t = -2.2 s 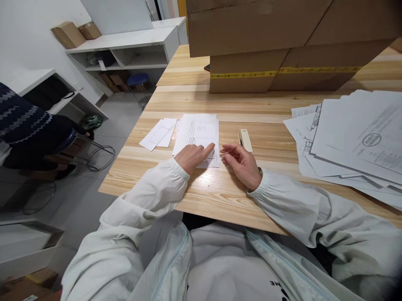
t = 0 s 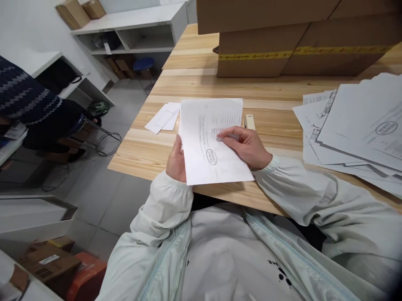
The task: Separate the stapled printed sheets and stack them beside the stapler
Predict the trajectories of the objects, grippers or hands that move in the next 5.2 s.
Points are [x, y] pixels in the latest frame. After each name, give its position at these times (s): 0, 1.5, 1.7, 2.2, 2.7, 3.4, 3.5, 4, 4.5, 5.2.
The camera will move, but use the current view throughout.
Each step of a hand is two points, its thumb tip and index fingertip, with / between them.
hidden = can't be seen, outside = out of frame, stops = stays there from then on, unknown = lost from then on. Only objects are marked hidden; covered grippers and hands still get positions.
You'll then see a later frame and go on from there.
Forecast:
stapled printed sheets with oval stamp: [214, 140] [197, 139] [195, 142] [187, 154] [191, 163] [209, 157] stops
left hand: [178, 132]/[208, 134] [191, 131]/[211, 133] [190, 133]/[206, 127] [183, 144]/[194, 132] [183, 173]/[161, 155] [169, 165]/[180, 145] [169, 165]/[180, 145] [168, 165]/[179, 146] [170, 164]/[180, 146] [173, 164]/[182, 146]
right hand: [222, 138]/[218, 138] [200, 171]/[194, 158] [201, 178]/[194, 157] [203, 181]/[189, 174] [196, 177]/[199, 180] [196, 191]/[194, 176] [196, 191]/[194, 176] [197, 187]/[192, 176] [196, 189]/[193, 178] [196, 185]/[193, 179]

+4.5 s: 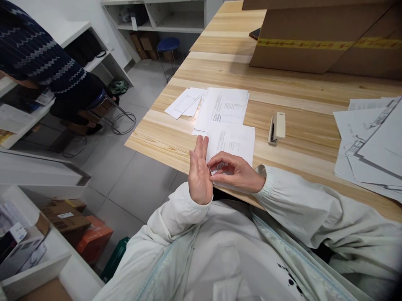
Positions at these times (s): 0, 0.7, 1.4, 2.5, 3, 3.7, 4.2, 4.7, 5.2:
stapled printed sheets with oval stamp: [229, 150] [230, 151] [230, 156] [235, 172] [236, 172] [254, 201] [279, 200] [320, 123] [301, 130]
left hand: [189, 149]/[202, 133] [192, 150]/[204, 134] [192, 179]/[191, 168] [213, 201]/[214, 193] [217, 195]/[215, 192] [219, 202]/[213, 187] [231, 202]/[224, 188] [251, 102]/[244, 111] [246, 107]/[243, 115]
right hand: [212, 180]/[208, 168] [211, 176]/[208, 169] [213, 174]/[208, 170] [224, 198]/[223, 192] [226, 194]/[224, 195] [323, 225]/[316, 220] [398, 214]/[362, 193] outside outside

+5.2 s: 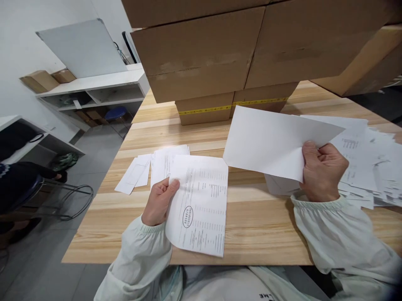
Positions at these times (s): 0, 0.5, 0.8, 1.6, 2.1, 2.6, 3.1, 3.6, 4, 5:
stapled printed sheets with oval stamp: [229, 180] [190, 182] [169, 191] [223, 190] [220, 195] [220, 193] [216, 202] [243, 230] [250, 225] [241, 221]
left hand: [181, 180]/[185, 180] [172, 178]/[178, 175] [164, 174]/[174, 174] [188, 195]/[195, 188] [188, 195]/[192, 184] [196, 194]/[195, 185] [197, 195]/[195, 188] [224, 219]/[226, 219] [225, 216]/[231, 216] [221, 208]/[224, 205]
right hand: [305, 143]/[307, 153] [249, 170]/[241, 160] [201, 204]/[192, 205] [230, 194]/[230, 189] [225, 202]/[228, 193] [224, 198]/[224, 190] [224, 199]/[225, 190] [258, 210]/[261, 185] [263, 208]/[267, 187] [196, 166]/[194, 163]

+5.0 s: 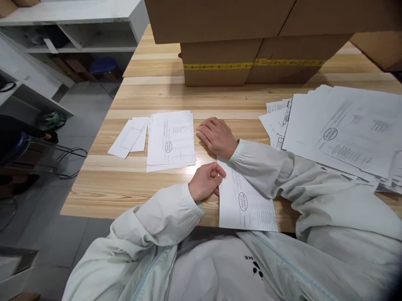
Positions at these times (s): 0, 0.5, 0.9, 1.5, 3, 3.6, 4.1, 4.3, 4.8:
stapled printed sheets with oval stamp: [246, 194] [233, 189] [354, 122] [341, 146] stops
stapled printed sheets with oval stamp: [173, 140] [173, 140] [173, 140] [173, 140] [169, 142] [169, 142] [168, 143] [165, 144] [177, 131]
left hand: [221, 181]/[225, 178] [201, 192]/[210, 198] [193, 159]/[195, 150] [182, 163]/[182, 154] [186, 162]/[182, 151] [185, 161]/[181, 151] [174, 158]/[177, 157] [173, 154]/[176, 153] [128, 140]/[130, 137]
right hand: [199, 136]/[196, 133] [263, 182]/[253, 164] [341, 137]/[341, 134] [277, 151]/[275, 142] [195, 143]/[192, 143] [195, 143]/[192, 144] [192, 151]/[192, 145] [190, 154]/[189, 136] [203, 124]/[206, 125]

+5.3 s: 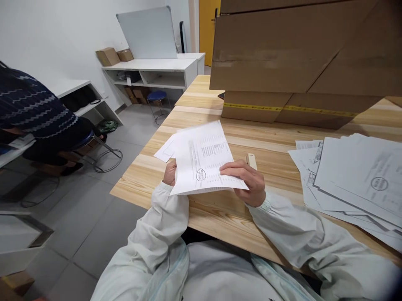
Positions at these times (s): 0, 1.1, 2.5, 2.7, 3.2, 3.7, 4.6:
stapled printed sheets with oval stamp: [206, 159] [242, 148] [230, 146] [217, 159] [214, 161] [234, 170] [238, 174]
right hand: [226, 180]/[220, 175] [317, 114]/[311, 122] [268, 150]/[260, 145] [241, 176]/[227, 171] [248, 171]/[244, 157] [238, 178]/[236, 171] [246, 177]/[243, 174]

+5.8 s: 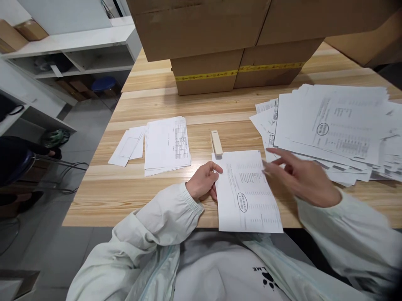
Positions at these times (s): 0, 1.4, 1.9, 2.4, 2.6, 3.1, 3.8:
stapled printed sheets with oval stamp: [246, 191] [223, 178] [255, 158] [291, 134] stops
left hand: [217, 175]/[221, 172] [195, 188]/[203, 188] [183, 161]/[182, 150] [183, 165]/[183, 153] [183, 165]/[182, 153] [183, 165]/[182, 155] [172, 152]/[173, 156]
right hand: [268, 164]/[266, 149] [238, 187]/[229, 174] unknown

